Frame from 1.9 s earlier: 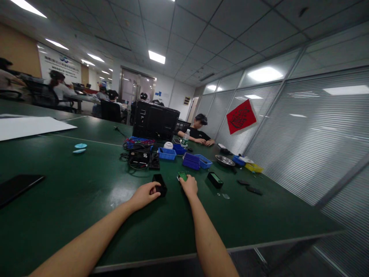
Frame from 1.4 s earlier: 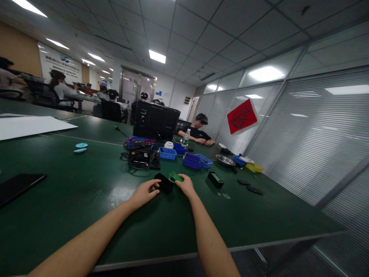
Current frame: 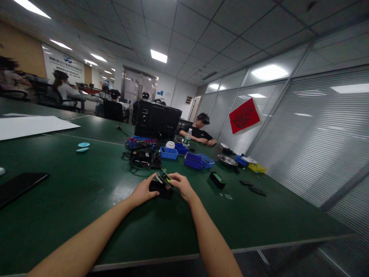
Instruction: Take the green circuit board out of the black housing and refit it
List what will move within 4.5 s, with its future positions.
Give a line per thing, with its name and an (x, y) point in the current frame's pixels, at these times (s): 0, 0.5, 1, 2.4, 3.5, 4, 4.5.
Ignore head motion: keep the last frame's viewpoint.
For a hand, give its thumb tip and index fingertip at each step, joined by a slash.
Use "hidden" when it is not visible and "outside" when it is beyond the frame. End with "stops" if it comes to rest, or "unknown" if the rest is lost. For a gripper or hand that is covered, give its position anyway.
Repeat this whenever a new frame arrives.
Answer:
black plastic housing: (161, 191) (162, 191) (162, 190) (162, 187) (162, 186) (163, 182) (174, 180)
left hand: (157, 193)/(157, 173) (157, 193)/(156, 173) (157, 193)/(156, 173) (158, 193)/(157, 173) (155, 188)/(156, 180) (157, 193)/(159, 186) (157, 193)/(160, 182)
right hand: (170, 181)/(168, 176) (168, 186)/(167, 179) (166, 188)/(166, 180) (166, 188)/(166, 180) (164, 185)/(165, 186) (167, 183)/(169, 180) (175, 183)/(179, 174)

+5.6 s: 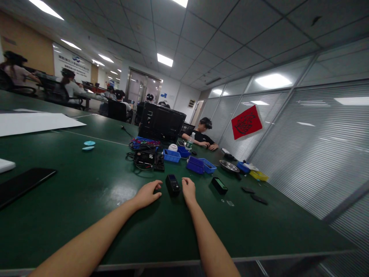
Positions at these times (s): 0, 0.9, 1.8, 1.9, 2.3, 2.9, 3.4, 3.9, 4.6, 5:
black plastic housing: (172, 185) (159, 183) (145, 179) (140, 177) (111, 169) (97, 166) (104, 169) (131, 178) (151, 184) (162, 185)
left hand: (160, 194)/(163, 185) (161, 191)/(159, 176) (143, 186)/(141, 178) (138, 184)/(136, 176) (111, 175)/(104, 169) (99, 169)/(84, 165) (107, 172)/(94, 169) (133, 183)/(126, 178) (155, 192)/(151, 180) (167, 196)/(163, 182)
right hand: (183, 180)/(181, 179) (163, 191)/(164, 181) (177, 184)/(175, 181) (177, 184)/(175, 181) (176, 184)/(174, 181) (175, 185)/(173, 182) (175, 185)/(172, 182) (173, 184)/(172, 185) (174, 188)/(171, 189) (176, 188)/(174, 188)

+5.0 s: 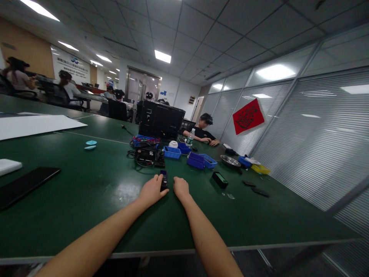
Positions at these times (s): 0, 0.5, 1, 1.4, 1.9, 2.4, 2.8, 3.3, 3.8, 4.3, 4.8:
black plastic housing: (163, 180) (168, 180) (169, 177) (184, 176) (185, 174) (172, 173) (165, 177) stops
left hand: (167, 190)/(164, 177) (164, 187)/(167, 172) (162, 186)/(161, 171) (152, 178)/(150, 173) (152, 179)/(151, 175) (156, 180)/(156, 173) (163, 188)/(165, 186) (162, 187)/(165, 181) (162, 187)/(164, 182) (162, 187)/(164, 183) (163, 189)/(168, 181)
right hand: (177, 183)/(175, 183) (178, 174)/(181, 169) (170, 181)/(176, 170) (183, 180)/(191, 174) (183, 178)/(190, 170) (177, 172)/(175, 170) (170, 176)/(166, 179) (180, 178)/(187, 172) (185, 176)/(186, 175) (184, 176)/(187, 174) (184, 177)/(190, 175)

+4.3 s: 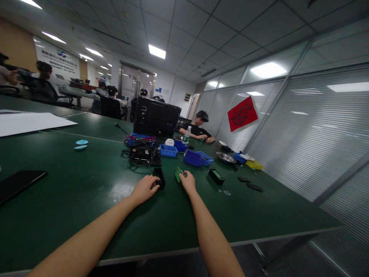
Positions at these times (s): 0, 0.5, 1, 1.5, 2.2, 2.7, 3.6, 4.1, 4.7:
black plastic housing: (159, 178) (159, 178) (157, 180) (161, 185) (162, 185) (162, 187) (163, 186) (163, 187) (164, 182)
green circuit board: (179, 175) (182, 173) (170, 177) (170, 177) (172, 169) (164, 178) stops
left hand: (158, 186)/(160, 182) (159, 189)/(165, 180) (153, 182)/(151, 165) (157, 190)/(158, 171) (158, 190)/(157, 171) (158, 190)/(157, 171) (157, 190)/(156, 171) (157, 190)/(156, 171) (154, 185)/(154, 169)
right hand: (180, 174)/(183, 172) (180, 175)/(186, 172) (172, 181)/(171, 173) (172, 183)/(172, 175) (176, 174)/(174, 168) (168, 183)/(167, 175) stops

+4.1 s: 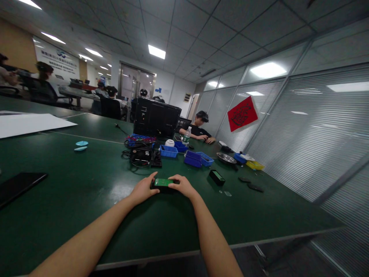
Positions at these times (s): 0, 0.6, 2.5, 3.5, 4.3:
black plastic housing: (164, 189) (165, 184) (166, 180) (149, 177) (113, 169)
left hand: (158, 191)/(157, 172) (154, 187)/(154, 170) (151, 185)/(155, 172) (149, 184)/(145, 168) (115, 173)/(107, 164)
right hand: (169, 186)/(168, 180) (167, 185)/(169, 180) (177, 175)/(177, 170) (167, 170)/(166, 171) (166, 171)/(166, 171)

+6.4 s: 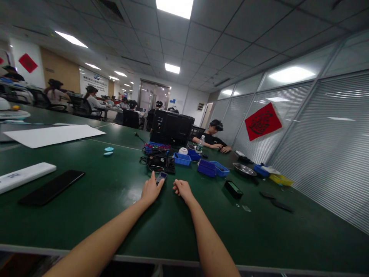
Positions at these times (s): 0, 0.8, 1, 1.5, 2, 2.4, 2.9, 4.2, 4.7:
black plastic housing: (161, 179) (180, 181) (191, 182) (192, 181) (197, 177) (186, 178) (181, 185) (181, 183) (187, 189)
green circuit board: hidden hidden hidden hidden hidden (196, 179) (194, 180) (204, 184) (204, 184)
left hand: (163, 180)/(154, 172) (166, 189)/(166, 177) (165, 187)/(164, 176) (165, 188)/(165, 177) (165, 189)/(166, 178) (166, 189)/(166, 178) stops
right hand: (175, 180)/(174, 185) (181, 187)/(187, 178) (189, 187)/(196, 179) (189, 186)/(198, 180) (196, 180)/(204, 176) (192, 175)/(189, 176) (191, 182)/(189, 187) (181, 187)/(186, 181) (188, 188)/(191, 180)

